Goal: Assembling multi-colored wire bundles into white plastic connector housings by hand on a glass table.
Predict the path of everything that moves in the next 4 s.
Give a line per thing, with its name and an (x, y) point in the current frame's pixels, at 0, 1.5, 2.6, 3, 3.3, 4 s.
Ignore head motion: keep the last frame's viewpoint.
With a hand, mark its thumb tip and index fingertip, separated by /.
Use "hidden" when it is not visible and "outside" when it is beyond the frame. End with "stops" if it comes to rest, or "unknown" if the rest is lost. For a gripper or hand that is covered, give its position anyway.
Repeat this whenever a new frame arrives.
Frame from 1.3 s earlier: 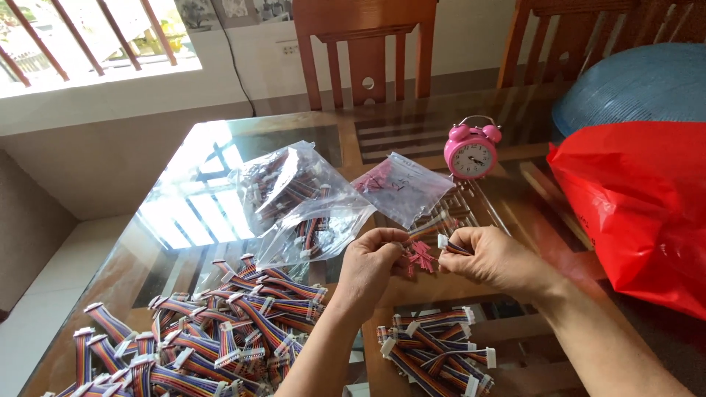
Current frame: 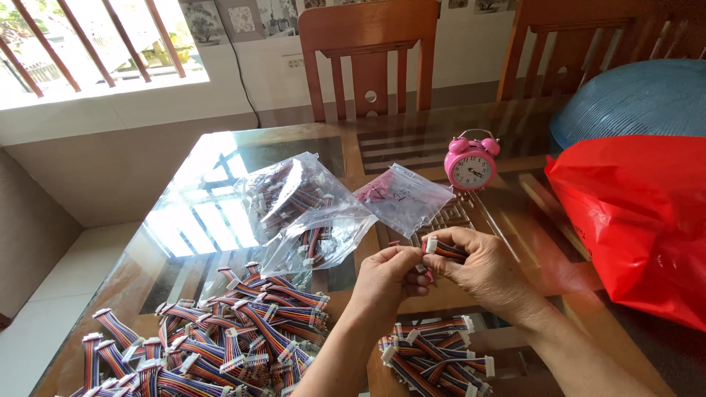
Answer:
multi-colored ribbon cable with white connectors: (421, 262) (432, 257) (429, 254) (428, 252) (430, 249) (430, 257)
left hand: (422, 254)/(425, 259) (429, 256)/(431, 249) (430, 253)/(427, 248) (422, 253)/(419, 246) (419, 250)/(418, 243) (427, 255)/(428, 248)
right hand: (425, 259)/(421, 241) (435, 268)/(427, 251) (434, 265)/(425, 246) (437, 265)/(429, 230) (447, 248)/(444, 253) (440, 259)/(445, 269)

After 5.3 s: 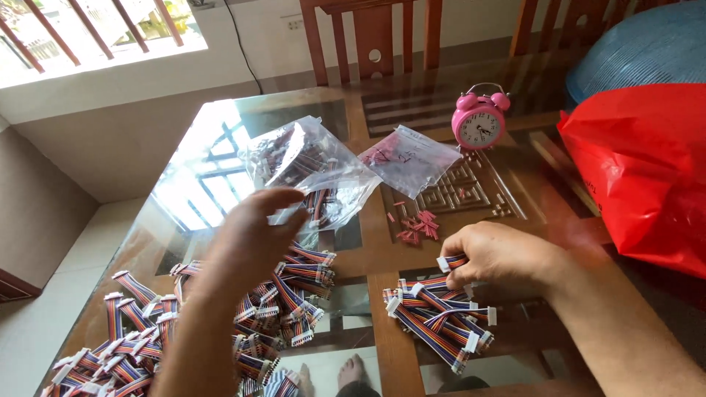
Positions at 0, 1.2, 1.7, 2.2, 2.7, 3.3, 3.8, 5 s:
multi-colored ribbon cable with white connector: (452, 262) (472, 204) (478, 192) (460, 194) (442, 220) (464, 206) (468, 202) (454, 216)
multi-colored ribbon cable with white connectors: hidden (454, 222) (452, 222) (423, 207) (385, 172) (410, 194) (414, 198) (426, 215)
left hand: (317, 215)/(310, 195) (425, 214)/(439, 229) (418, 212)/(424, 211) (404, 205)/(407, 192) (358, 190)/(356, 183) (387, 209)/(385, 198) (393, 211)/(392, 198) (420, 211)/(431, 214)
right hand: (452, 283)/(446, 277) (452, 216)/(445, 226) (454, 203)/(435, 201) (437, 211)/(432, 197) (430, 227)/(431, 222) (449, 216)/(444, 212) (446, 209)/(441, 205) (427, 224)/(422, 210)

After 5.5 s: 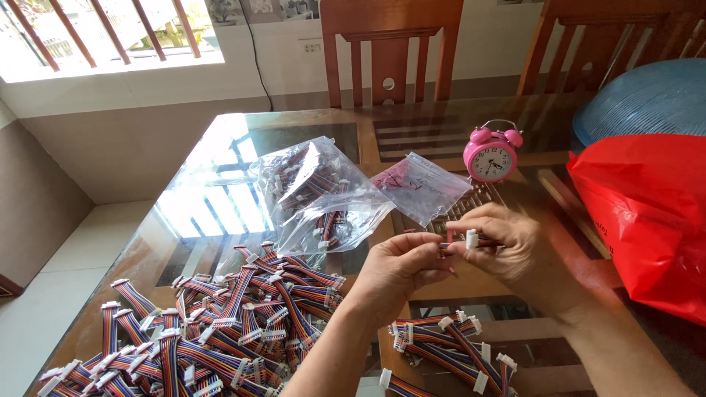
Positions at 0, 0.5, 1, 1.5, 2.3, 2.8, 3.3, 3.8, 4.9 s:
multi-colored ribbon cable with white connector: (480, 239) (468, 253) (469, 254) (472, 253) (456, 254) (451, 248) (449, 250) (447, 250) (461, 282)
multi-colored ribbon cable with white connectors: (446, 248) (444, 247) (446, 249) (447, 248) (438, 248) (453, 235) (440, 248) (437, 249) (444, 343)
left hand: (437, 246)/(442, 242) (433, 248)/(422, 234) (435, 250)/(424, 234) (437, 249)/(426, 235) (431, 250)/(428, 232) (432, 247)/(431, 235) (439, 248)/(439, 240) (435, 249)/(436, 239) (442, 285)/(441, 268)
right hand: (453, 253)/(449, 229) (448, 257)/(445, 238) (448, 258)/(442, 239) (450, 259)/(441, 239) (446, 262)/(432, 232) (457, 246)/(460, 258) (455, 247)/(457, 261) (452, 248)/(456, 265) (447, 305)/(456, 312)

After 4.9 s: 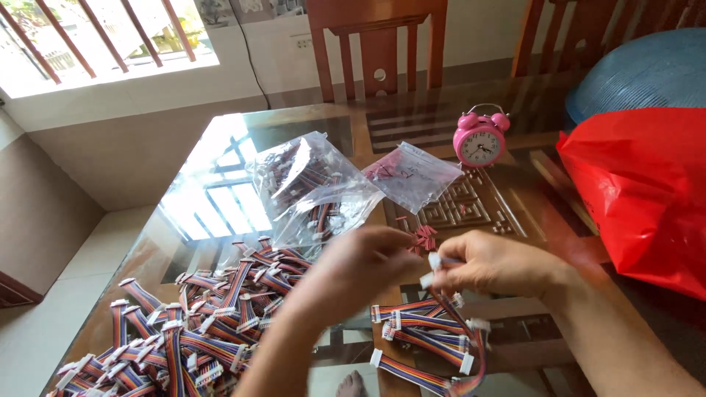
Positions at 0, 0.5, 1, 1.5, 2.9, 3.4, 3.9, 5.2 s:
multi-colored ribbon cable with white connector: (443, 261) (455, 227) (446, 242) (456, 216) (459, 224) (453, 229) stops
multi-colored ribbon cable with white connectors: (447, 303) (458, 272) (383, 168) (408, 214) (434, 234) (433, 235) (432, 229) (429, 230)
left hand: (420, 263)/(421, 248) (431, 248)/(436, 238) (351, 184)/(352, 182) (390, 218)/(388, 214) (422, 229)/(421, 212) (430, 228)/(427, 226) (427, 227)/(432, 224) (427, 227)/(433, 224)
right hand: (431, 283)/(441, 289) (438, 244)/(442, 245) (441, 253)/(446, 250) (442, 232)/(449, 247) (447, 236)/(440, 227) (446, 241)/(436, 234) (436, 237)/(426, 221) (430, 237)/(424, 230)

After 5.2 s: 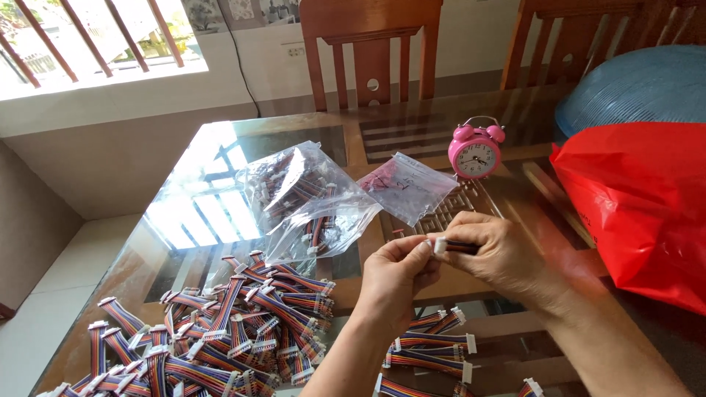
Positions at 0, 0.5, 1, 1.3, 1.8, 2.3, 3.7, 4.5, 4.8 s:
multi-colored ribbon cable with white connector: (453, 247) (449, 240) (453, 242) (455, 247) (443, 247) (437, 247) (438, 300) (494, 226) (473, 242)
multi-colored ribbon cable with white connectors: (431, 245) (427, 245) (427, 246) (432, 248) (421, 245) (428, 244) (404, 341) stops
multi-colored ribbon cable with white connectors: hidden hidden hidden hidden hidden hidden (260, 237) (447, 257) (450, 265)
left hand: (429, 243)/(435, 240) (422, 244)/(426, 241) (428, 244)/(431, 241) (431, 247)/(433, 245) (419, 243)/(421, 240) (420, 244)/(422, 239) (280, 234)/(272, 211) (412, 246)/(433, 252) (455, 278)/(460, 270)
right hand: (433, 253)/(427, 246) (433, 252)/(429, 236) (436, 254)/(432, 242) (439, 257)/(431, 248) (431, 259)/(418, 234) (439, 250)/(442, 258) (433, 327)/(432, 315) (475, 243)/(466, 238) (449, 260)/(441, 259)

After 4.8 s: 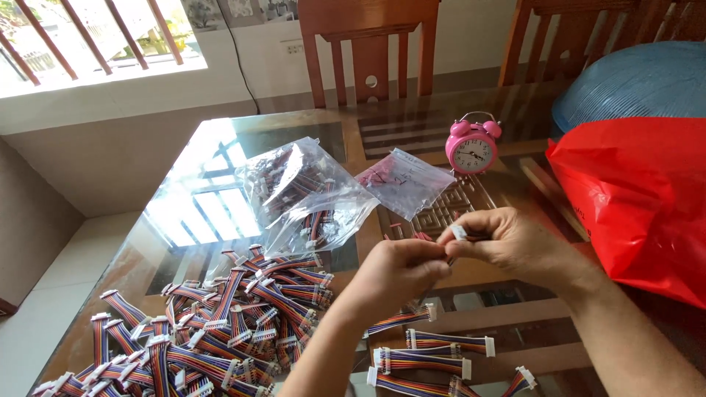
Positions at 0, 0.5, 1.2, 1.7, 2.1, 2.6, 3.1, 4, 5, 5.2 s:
multi-colored ribbon cable with white connector: (467, 233) (438, 246) (462, 224) (460, 218) (457, 222) (459, 223) (458, 239) (450, 235) (453, 234) (456, 233)
multi-colored ribbon cable with white connectors: (445, 256) (389, 228) (408, 238) (458, 264) (448, 261) (456, 266) (457, 270) (439, 219) (428, 233) (429, 233)
left hand: (449, 269)/(454, 261) (358, 211)/(357, 207) (384, 237)/(383, 221) (441, 238)/(443, 240) (438, 239)/(437, 236) (437, 237)/(436, 239) (427, 232)/(430, 239) (414, 229)/(427, 221) (414, 232)/(420, 235) (416, 232)/(421, 235)
right hand: (444, 250)/(436, 250) (428, 254)/(424, 252) (445, 235)/(447, 250) (439, 224)/(437, 240) (436, 228)/(439, 249) (436, 229)/(441, 247) (432, 248)/(424, 235) (434, 240)/(427, 227) (427, 245)/(419, 228) (427, 245)/(420, 228)

